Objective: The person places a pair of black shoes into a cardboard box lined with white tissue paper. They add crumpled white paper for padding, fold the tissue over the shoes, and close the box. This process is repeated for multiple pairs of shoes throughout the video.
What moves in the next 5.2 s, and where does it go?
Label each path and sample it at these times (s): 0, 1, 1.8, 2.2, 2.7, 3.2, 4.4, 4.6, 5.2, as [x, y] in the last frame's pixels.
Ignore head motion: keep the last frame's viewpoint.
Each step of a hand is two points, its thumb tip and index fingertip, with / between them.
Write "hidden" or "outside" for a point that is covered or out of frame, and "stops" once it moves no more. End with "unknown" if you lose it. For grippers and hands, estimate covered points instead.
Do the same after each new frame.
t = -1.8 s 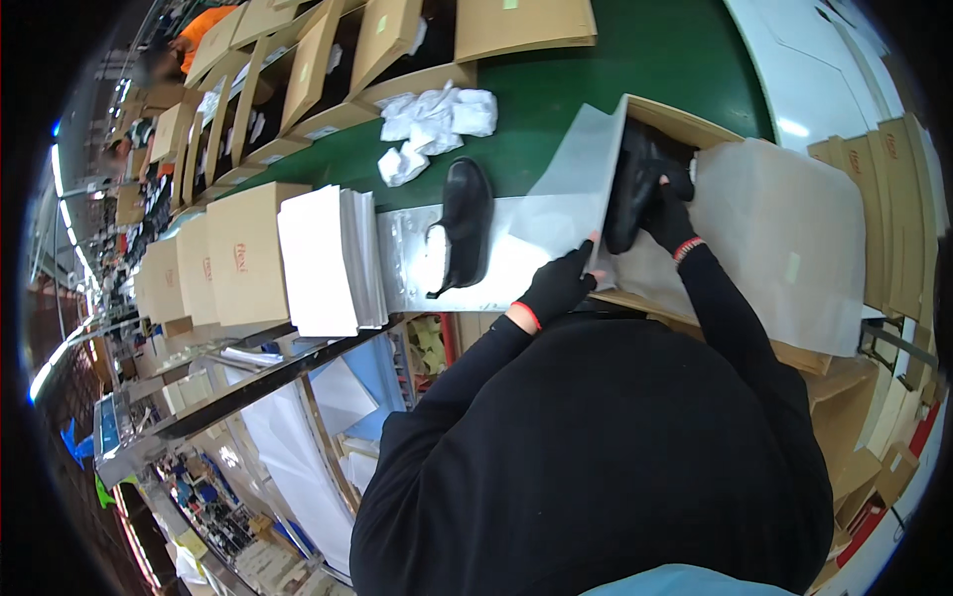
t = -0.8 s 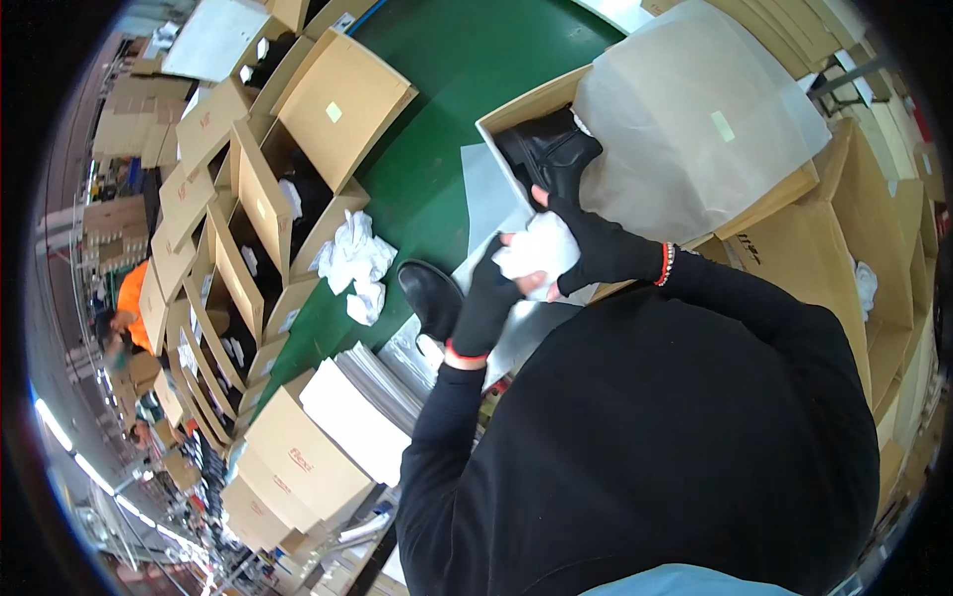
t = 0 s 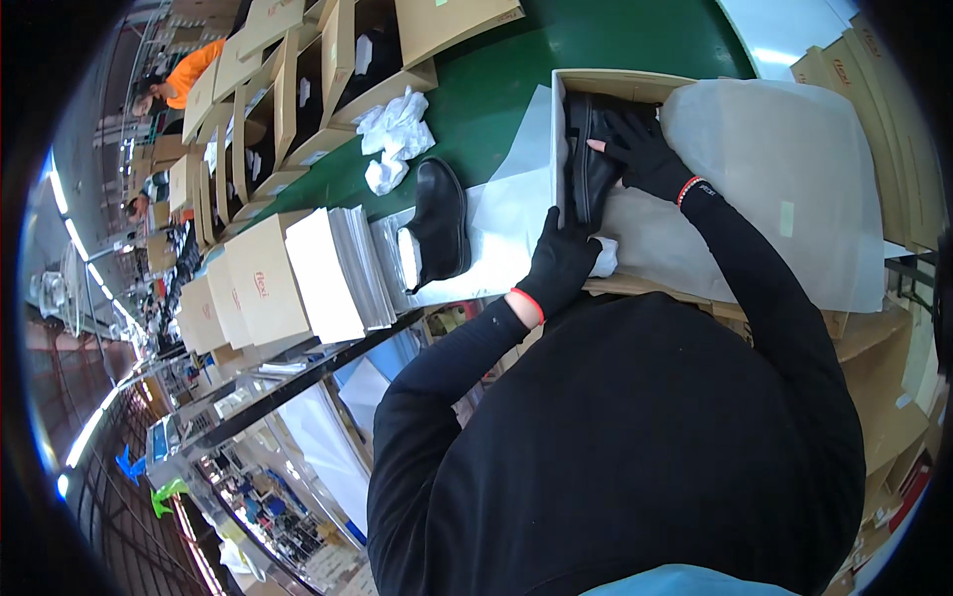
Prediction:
black ankle boot: [599, 156] [616, 140] hidden hidden hidden hidden hidden hidden hidden
black ankle boot: [436, 226] [436, 226] [436, 226] [436, 226] [436, 226] [436, 226] [674, 213] [674, 214] [668, 200]
translucent white tissue sheet: [700, 201] [700, 201] [693, 189] [685, 200] [760, 199] stops
stiff white paper sheet: [320, 277] [320, 277] [320, 277] [330, 276] [421, 183] [661, 174] [642, 145] stops
left hand: [580, 263]/[588, 244] [663, 290]/[677, 269] [335, 253]/[327, 253] [315, 286]/[295, 298] [370, 217]/[355, 191] [635, 181]/[609, 127] [671, 221]/[659, 182] [612, 178]/[604, 152] [432, 173]/[414, 160]
right hand: [628, 181]/[591, 139] [513, 307]/[468, 250] [652, 227]/[642, 152] [588, 239]/[568, 176] [645, 207]/[659, 148] [749, 248]/[781, 208] [765, 233]/[802, 206] [770, 243]/[804, 215] [639, 244]/[654, 185]

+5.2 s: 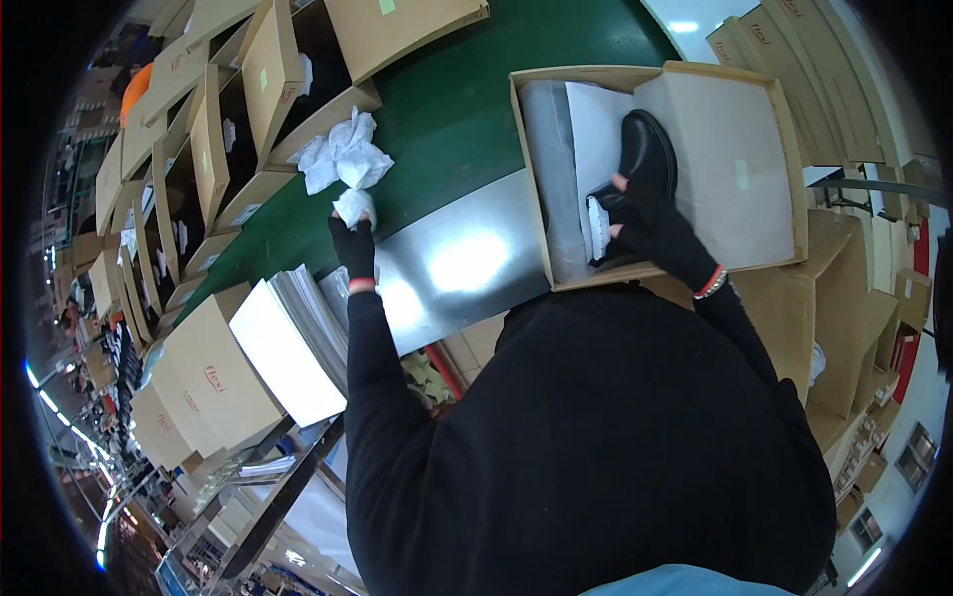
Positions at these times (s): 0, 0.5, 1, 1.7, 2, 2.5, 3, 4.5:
tan cardboard shoe box: [610, 176] [610, 176] [610, 176] [610, 176] [610, 176] [610, 176] [610, 176] [571, 179]
black ankle boot: [637, 186] [664, 192] [664, 192] [664, 192] [664, 192] hidden hidden hidden
translucent white tissue sheet: [715, 171] [715, 171] [715, 171] [683, 174] [680, 173] [632, 191] [591, 193] hidden
crumpled white paper wad: [353, 137] [612, 221] [643, 96] [643, 101] [620, 104] [635, 104] hidden hidden
left hand: [372, 213]/[349, 202] [589, 247]/[579, 181] [631, 116]/[631, 84] [623, 111]/[629, 89] [609, 118]/[607, 93] [575, 92]/[583, 97] [532, 271]/[530, 198] [515, 258]/[493, 204]
right hand: [617, 234]/[620, 176] [618, 241]/[611, 206] [757, 217]/[780, 203] [719, 220]/[733, 213] [732, 218]/[731, 210] [614, 249]/[594, 213] [544, 208]/[528, 145] [642, 183]/[622, 185]

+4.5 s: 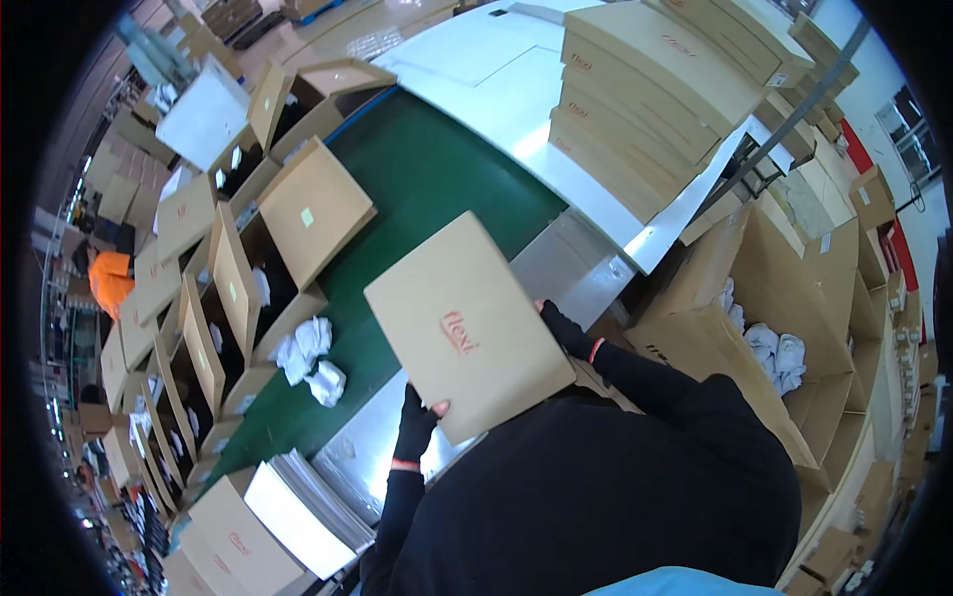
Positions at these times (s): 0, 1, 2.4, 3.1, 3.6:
tan cardboard shoe box: [468, 328] [710, 16] hidden hidden hidden
tan cardboard shoe box: [280, 283] [280, 283] [354, 291] [463, 283] [452, 323]
black ankle boot: hidden hidden [326, 316] [342, 327] [345, 503]
black ankle boot: hidden hidden [323, 299] [376, 363] [370, 488]
left hand: [448, 405]/[421, 369] [688, 148]/[641, 91] [350, 308]/[318, 292] [372, 396]/[339, 384] [374, 495]/[349, 502]
right hand: [534, 301]/[525, 309] [780, 135]/[771, 121] [433, 313]/[430, 310] [518, 349]/[502, 341] [518, 338]/[496, 329]

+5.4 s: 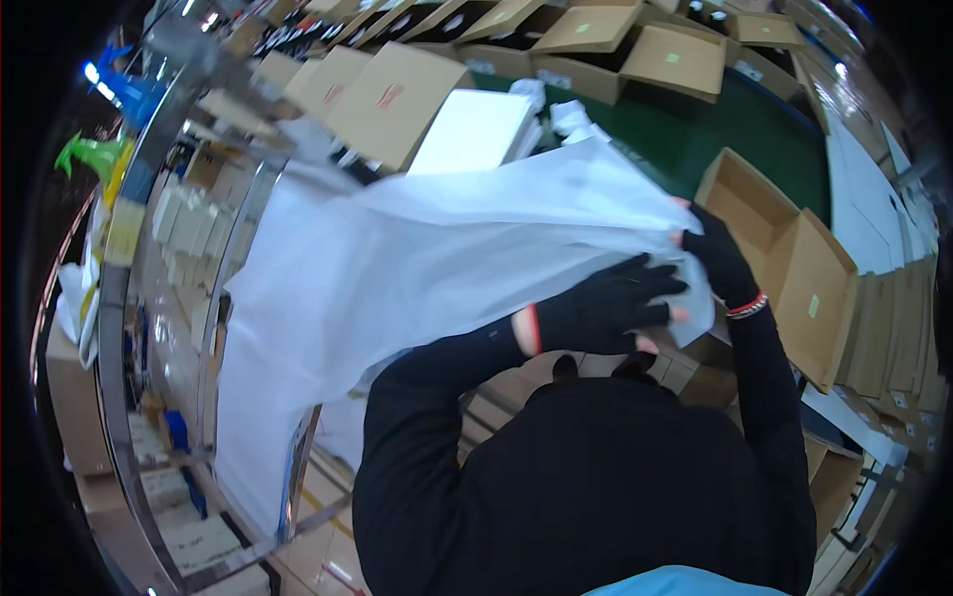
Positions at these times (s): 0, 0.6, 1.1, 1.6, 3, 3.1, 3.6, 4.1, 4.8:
tan cardboard shoe box: [759, 238] [759, 238] [759, 238] [759, 238] [759, 238] [759, 238] [759, 238] [756, 241] [744, 250]
black ankle boot: hidden hidden hidden [605, 167] [519, 191] [494, 177] [796, 189] [737, 216] hidden
translucent white tissue sheet: [462, 246] [726, 252] [754, 261] [756, 237] [769, 259] [784, 243] [784, 243] [805, 266] [768, 280]
left hand: [651, 347]/[683, 314] [655, 212]/[646, 164] [686, 147]/[680, 128] [703, 194]/[709, 166] [483, 185]/[475, 188] [445, 137]/[447, 139] [714, 127]/[711, 137] [700, 229]/[687, 226] [678, 268]/[675, 214]
right hand: [681, 236]/[677, 201] [863, 335]/[875, 318] [877, 344]/[894, 333] [793, 271]/[814, 244] [724, 263]/[728, 230] [739, 234]/[737, 209] [796, 219]/[775, 212] [734, 226]/[719, 229] [763, 258]/[739, 245]

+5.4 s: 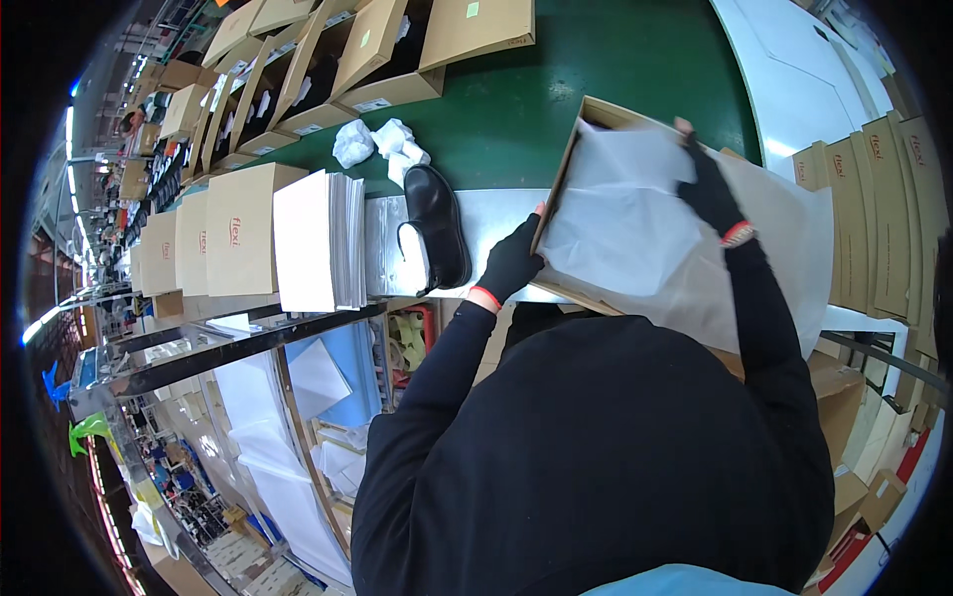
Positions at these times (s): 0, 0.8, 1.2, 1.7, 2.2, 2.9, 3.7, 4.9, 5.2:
black ankle boot: [433, 231] [433, 231] [433, 231] [433, 231] [433, 231] [547, 217] hidden hidden hidden
translucent white tissue sheet: [685, 238] [707, 227] [729, 253] [729, 253] [728, 254] [744, 264] [646, 195] hidden hidden
stiff white paper sheet: [302, 241] [318, 252] [267, 216] [623, 222] [633, 223] [633, 223] hidden hidden hidden
left hand: [542, 263]/[538, 204] [309, 264]/[281, 273] [254, 248]/[237, 248] [601, 217]/[585, 163] [585, 217]/[571, 154] [515, 224]/[523, 179] [666, 333]/[711, 250] [517, 178]/[549, 192] [551, 245]/[558, 201]
right hand: [682, 185]/[688, 127] [591, 235]/[574, 179] [641, 199]/[657, 167] [753, 254]/[782, 236] [777, 296]/[803, 295] [821, 305]/[828, 301] [605, 261]/[621, 214] [625, 289]/[630, 248] [678, 281]/[684, 274]

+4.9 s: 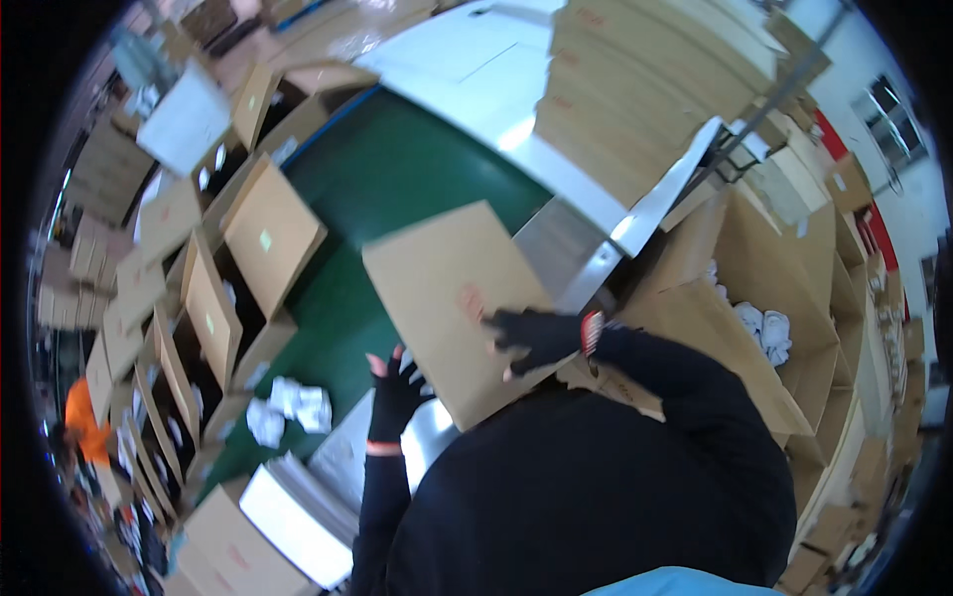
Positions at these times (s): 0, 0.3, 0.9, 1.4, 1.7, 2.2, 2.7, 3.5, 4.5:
tan cardboard shoe box: [465, 313] [470, 310] [560, 111] outside outside hidden hidden hidden hidden
tan cardboard shoe box: [246, 305] [246, 305] [246, 305] [246, 305] [246, 305] [246, 305] [315, 282] [455, 293] [447, 375]
pair of black ankle boots: hidden hidden hidden hidden [275, 278] [275, 278] [275, 278] [425, 311] [375, 488]
left hand: [380, 359]/[410, 344] [446, 378]/[423, 343] [414, 234]/[439, 207] outside [555, 224]/[548, 191] [325, 401]/[301, 390] [323, 384]/[295, 380] [419, 338]/[391, 334] outside
right hand: [516, 357]/[493, 328] [554, 303]/[554, 293] [762, 154]/[726, 119] [708, 142]/[702, 120] [660, 184]/[650, 166] [367, 274]/[345, 256] [363, 274]/[353, 275] [526, 362]/[510, 359] [458, 437]/[444, 434]

